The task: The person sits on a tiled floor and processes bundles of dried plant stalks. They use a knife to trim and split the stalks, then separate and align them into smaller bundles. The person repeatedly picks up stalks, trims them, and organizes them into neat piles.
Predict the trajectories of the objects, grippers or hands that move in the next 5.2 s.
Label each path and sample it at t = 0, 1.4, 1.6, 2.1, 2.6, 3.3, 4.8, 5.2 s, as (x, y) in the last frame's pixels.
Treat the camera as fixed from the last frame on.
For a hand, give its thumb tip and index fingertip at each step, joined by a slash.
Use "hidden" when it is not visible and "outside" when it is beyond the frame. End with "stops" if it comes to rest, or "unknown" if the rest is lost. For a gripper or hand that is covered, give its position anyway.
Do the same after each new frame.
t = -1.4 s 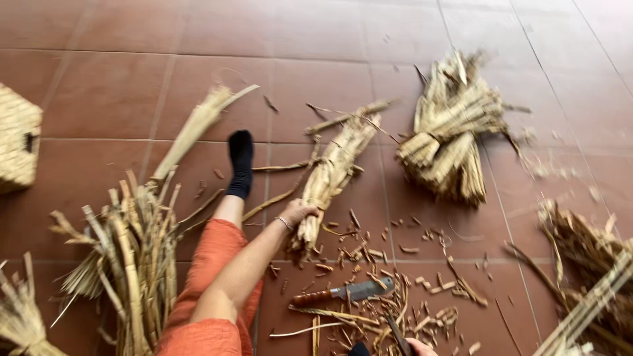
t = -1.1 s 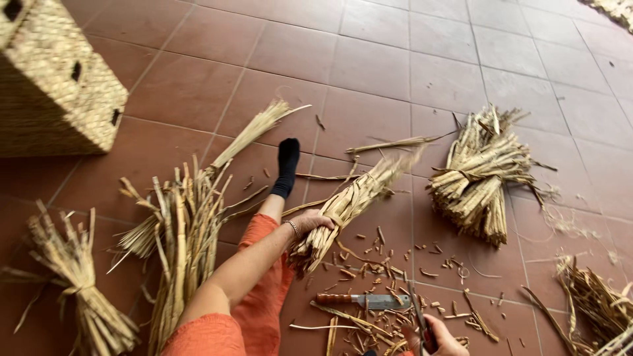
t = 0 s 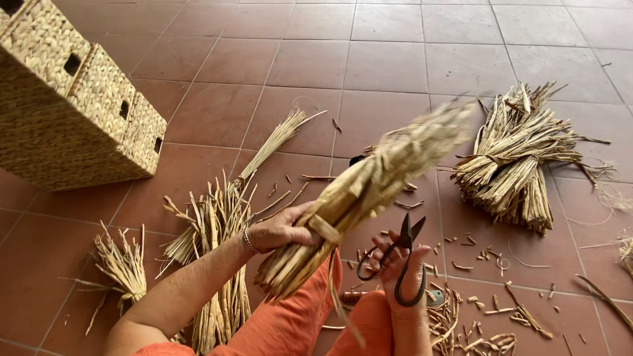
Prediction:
large bundle of dried stalks: (358, 196) (388, 319) (379, 302) (355, 283) (338, 270) (308, 257) (313, 265) (310, 261)
black scissors: (401, 255) outside outside outside outside outside hidden hidden
dried stalk binding strip: (324, 229) hidden (275, 311) (282, 316) (286, 310) (274, 301) (316, 297) (314, 290)
left hand: (312, 241)/(328, 206) (300, 311)/(312, 289) (311, 287)/(310, 283) (312, 268)/(319, 276) (304, 302)/(311, 272) (278, 267)/(299, 256) (283, 308)/(283, 305) (286, 303)/(286, 297)
right hand: (428, 250)/(391, 236) outside/(467, 348) outside outside outside outside (323, 295)/(325, 298) (313, 290)/(317, 282)

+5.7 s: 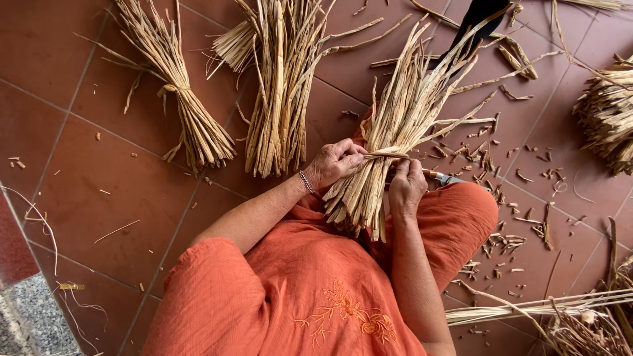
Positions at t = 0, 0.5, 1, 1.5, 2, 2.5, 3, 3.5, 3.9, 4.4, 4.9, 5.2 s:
large bundle of dried stalks: (398, 124) (397, 122) (387, 113) (398, 127) (424, 145) (569, 202) (482, 202) (494, 192) stops
small bunch of dried stalks: hidden hidden hidden hidden hidden hidden hidden hidden hidden (412, 133) (408, 140) (410, 154)
dried stalk binding strip: (386, 155) (382, 158) (412, 168) (459, 164) (455, 158) (451, 151) (446, 143) stops
left hand: (361, 156)/(363, 156) (367, 166)/(356, 161) (356, 141)/(348, 149) (367, 153)/(343, 124) (379, 176)/(366, 144) (536, 192)/(553, 122) (394, 186)/(387, 188) (386, 172)/(387, 165) (381, 189)/(377, 178) (387, 171)/(384, 166) (384, 169)/(383, 172) (392, 184)/(385, 177)
right hand: (407, 158)/(398, 164) (398, 161)/(405, 150) (447, 159)/(416, 156) (392, 165)/(399, 171) (388, 161)/(398, 161) (569, 188)/(585, 161) (419, 224)/(416, 221) (424, 225)/(432, 230) (397, 207)/(398, 201) (415, 208)/(422, 203) (391, 197)/(390, 188) (389, 208)/(392, 203)

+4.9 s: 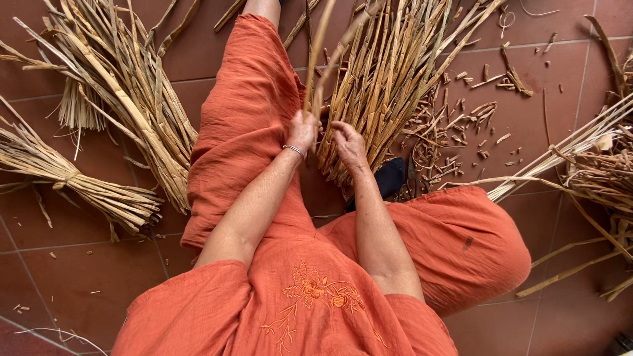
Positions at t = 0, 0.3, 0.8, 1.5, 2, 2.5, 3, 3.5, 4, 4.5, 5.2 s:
small bunch of dried stalks: (316, 64) (330, 76) (344, 82) (343, 68) (331, 81) (326, 77) (348, 86) (342, 82) (339, 81) (335, 82) (317, 67)
left hand: (312, 110)/(316, 113) (331, 119)/(323, 115) (337, 136)/(338, 139) (341, 120)/(338, 131) (338, 116)/(337, 113) (333, 125)/(328, 123) (349, 140)/(348, 143) (343, 140)/(341, 139) (334, 136)/(331, 134) (332, 138)/(330, 135) (321, 109)/(321, 115)
right hand: (337, 132)/(333, 123) (344, 142)/(346, 136) (338, 134)/(343, 136) (340, 123)/(335, 123) (377, 147)/(351, 139) (371, 138)/(376, 137) (368, 133)/(370, 133) (357, 130)/(358, 130) (367, 139)/(370, 138) (374, 141)/(379, 141) (352, 141)/(355, 141)

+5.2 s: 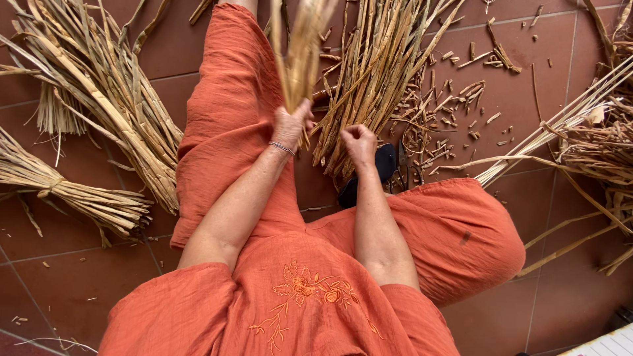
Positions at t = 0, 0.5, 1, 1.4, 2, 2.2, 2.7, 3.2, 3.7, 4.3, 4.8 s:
small bunch of dried stalks: (300, 54) (316, 73) (291, 61) (291, 67) (307, 74) (300, 70) (308, 78) (312, 77) (309, 63) (324, 79) (285, 58)
left hand: (307, 98)/(307, 105) (330, 125)/(327, 126) (305, 103)/(307, 103) (312, 111)/(306, 112) (319, 116)/(320, 119) (316, 112)/(316, 113) (320, 120)/(319, 121) (324, 124)/(324, 125) (321, 114)/(321, 117) (331, 134)/(328, 133) (307, 97)/(306, 105)
right hand: (341, 129)/(345, 130) (335, 130)/(338, 127) (351, 129)/(350, 126) (333, 136)/(338, 134) (322, 122)/(322, 120) (332, 123)/(331, 126) (342, 141)/(354, 140) (345, 123)/(347, 121) (350, 130)/(356, 129) (353, 124)/(353, 124) (360, 134)/(363, 132)

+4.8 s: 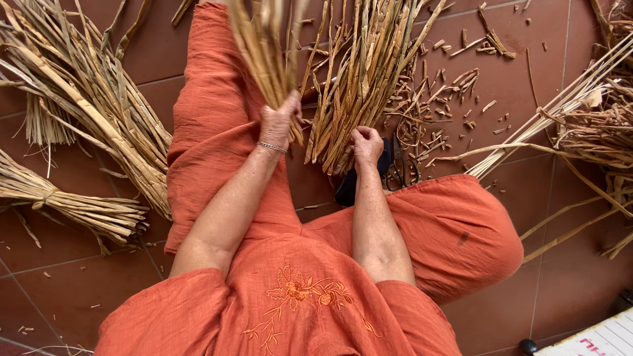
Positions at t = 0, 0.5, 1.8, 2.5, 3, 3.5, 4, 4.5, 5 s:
small bunch of dried stalks: (272, 54) (296, 69) (310, 71) (309, 57) (316, 54) (320, 93) (292, 91) (234, 95) (103, 107)
left hand: (297, 94)/(296, 101) (313, 120)/(309, 118) (323, 127)/(323, 125) (328, 113)/(330, 112) (340, 113)/(339, 115) (297, 187)/(292, 185) (222, 209)/(210, 185) (202, 223)/(199, 198) (162, 160)/(167, 162)
right hand: (354, 128)/(357, 126) (362, 134)/(366, 139) (341, 110)/(344, 108) (365, 108)/(336, 108) (359, 100)/(339, 106) (319, 83)/(304, 79) (336, 2)/(323, 11) (248, 8)/(241, 29) (30, 8)/outside

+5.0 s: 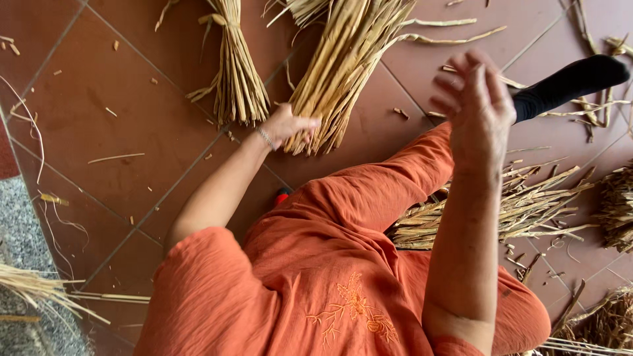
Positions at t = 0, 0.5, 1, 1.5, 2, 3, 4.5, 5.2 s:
small bunch of dried stalks: (336, 54) (327, 70) (420, 114) (438, 128) (426, 123) (431, 132) (432, 131) (432, 136)
long bent dried stalk: hidden hidden hidden (389, 43) (389, 43) (369, 49) (367, 50) (358, 56)
left hand: (319, 124)/(309, 121) (316, 133)/(311, 131) (362, 188)/(344, 166) (312, 102)/(311, 101) (377, 148)/(378, 141) (314, 78)/(316, 82) (331, 93)/(325, 93) (316, 95)/(311, 92)
right hand: (483, 69)/(474, 55) (476, 164)/(465, 158) (390, 122)/(389, 121) (412, 133)/(413, 130) (404, 133)/(404, 124) (410, 136)/(410, 132) stops

